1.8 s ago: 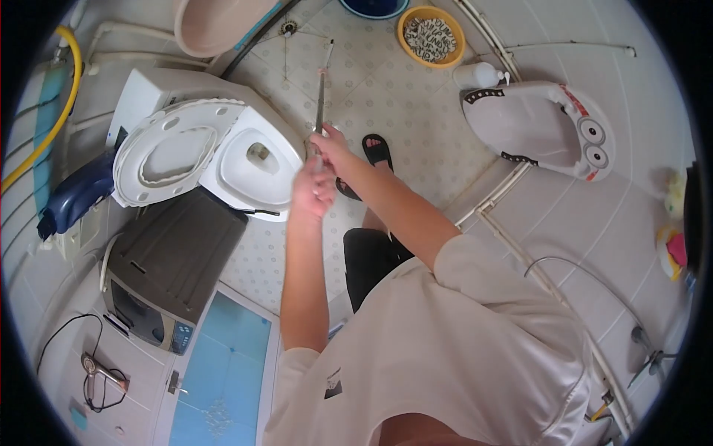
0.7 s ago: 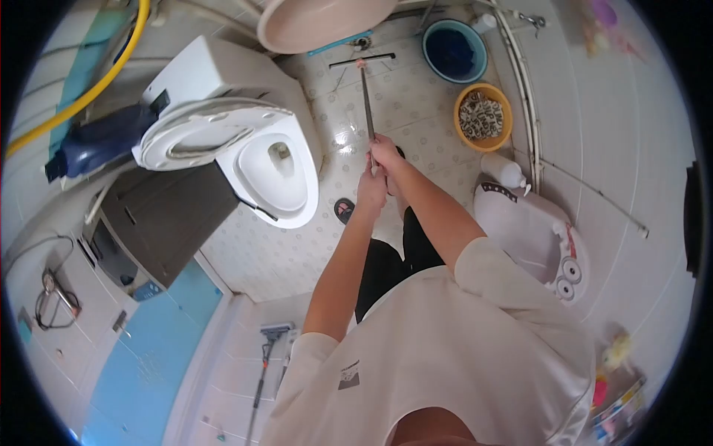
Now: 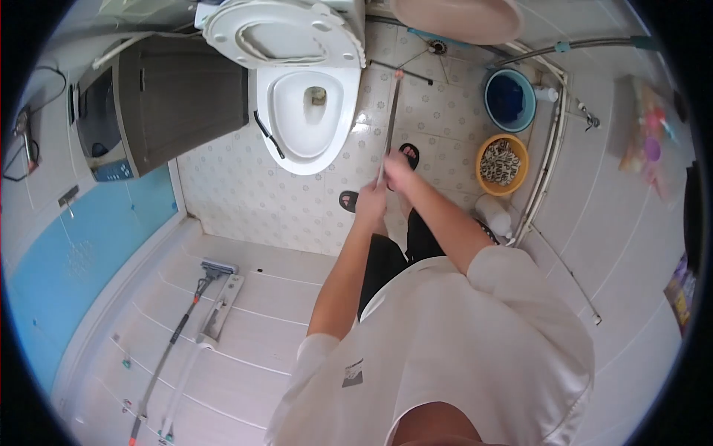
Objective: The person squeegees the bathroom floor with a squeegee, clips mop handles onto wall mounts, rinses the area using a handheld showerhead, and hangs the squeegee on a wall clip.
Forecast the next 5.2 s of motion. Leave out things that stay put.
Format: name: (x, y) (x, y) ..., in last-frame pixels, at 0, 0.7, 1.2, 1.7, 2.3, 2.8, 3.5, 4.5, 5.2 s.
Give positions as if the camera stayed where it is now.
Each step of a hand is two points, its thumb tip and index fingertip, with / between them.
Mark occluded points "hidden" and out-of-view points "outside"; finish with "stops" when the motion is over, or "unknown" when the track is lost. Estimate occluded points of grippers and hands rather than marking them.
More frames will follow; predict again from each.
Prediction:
long-handled floor squeegee: (392, 117) (308, 265) (225, 345) (172, 340) (154, 322) (257, 302) (409, 350) (448, 349) (462, 341)
left hand: (383, 180)/(386, 181) (289, 296)/(290, 288) (223, 365)/(212, 361) (164, 370)/(158, 368) (146, 373)/(150, 368) (166, 302)/(176, 304) (338, 350)/(331, 343) (359, 336)/(352, 328) (369, 338)/(360, 332)
right hand: (382, 153)/(377, 154) (311, 261)/(305, 250) (236, 328)/(227, 326) (189, 316)/(184, 310) (168, 275)/(168, 271) (242, 308)/(246, 306) (352, 375)/(371, 374) outside outside

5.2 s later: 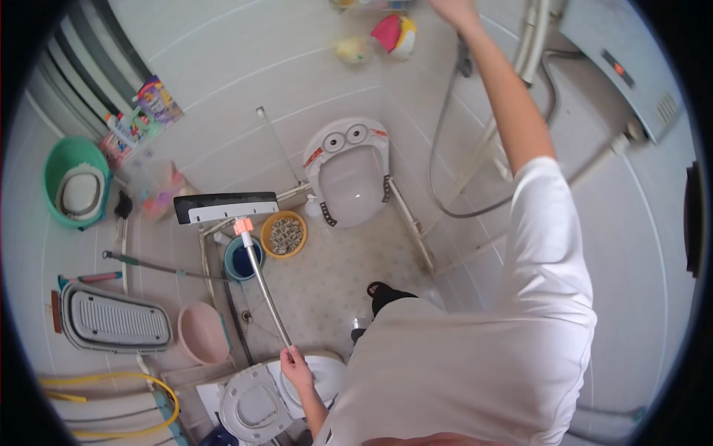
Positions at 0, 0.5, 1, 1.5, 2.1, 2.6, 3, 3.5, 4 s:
long-handled floor squeegee: (266, 292) (277, 282) (268, 324) (251, 366) (247, 359) (260, 360) (260, 362) (259, 365) (255, 349)
handheld metal showerhead: hidden hidden (201, 175) (170, 279) (184, 281) (189, 278) (194, 294) (196, 290) (222, 241)
left hand: (293, 346)/(297, 351) (312, 321)/(318, 323) (300, 358)/(304, 359) (281, 391)/(287, 392) (276, 385)/(279, 387) (283, 381)/(283, 385) (284, 383)/(284, 386) (284, 385)/(285, 388) (283, 378)/(288, 375)
right hand: outside outside (203, 191)/(202, 158) (175, 297)/(167, 264) (191, 296)/(179, 266) (197, 294)/(183, 267) (202, 307)/(188, 282) (205, 303)/(191, 277) (223, 259)/(222, 229)

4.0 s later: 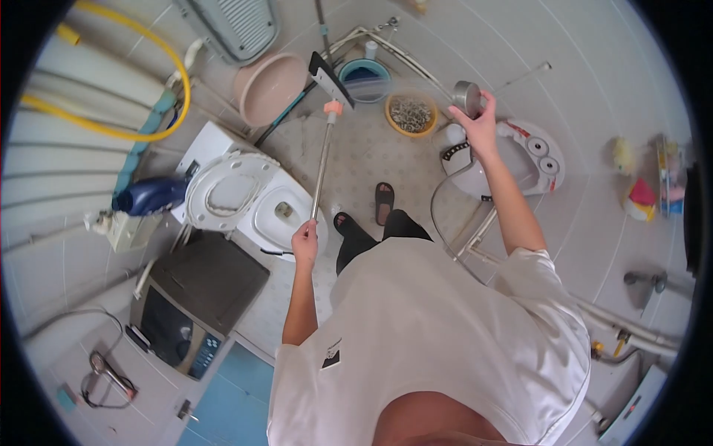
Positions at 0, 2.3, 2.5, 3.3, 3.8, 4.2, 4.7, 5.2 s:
long-handled floor squeegee: (322, 171) hidden hidden (348, 202) (328, 208) (332, 198) (329, 156) (353, 194)

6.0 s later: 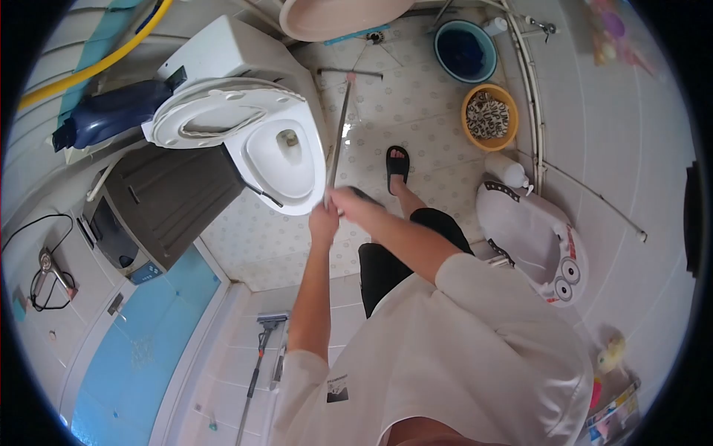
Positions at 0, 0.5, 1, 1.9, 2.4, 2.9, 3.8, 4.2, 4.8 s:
long-handled floor squeegee: (340, 134) (354, 200) (376, 126) (392, 107) (313, 277) (257, 397) (210, 422) (213, 438) (209, 416)
left hand: (332, 199)/(329, 205) (344, 285)/(346, 287) (369, 195)/(369, 204) (405, 165)/(408, 171) (305, 310)/(318, 301) (267, 394)/(252, 392) (210, 418)/(210, 418) (220, 444)/(221, 444) (247, 413)/(245, 411)
right hand: (326, 186)/(323, 198) (337, 274)/(339, 284) (363, 183)/(362, 196) (396, 152)/(396, 162) (329, 283)/(318, 276) (258, 400)/(253, 400) (201, 414)/(197, 413) (202, 405)/(210, 399) (194, 425)/(197, 422)

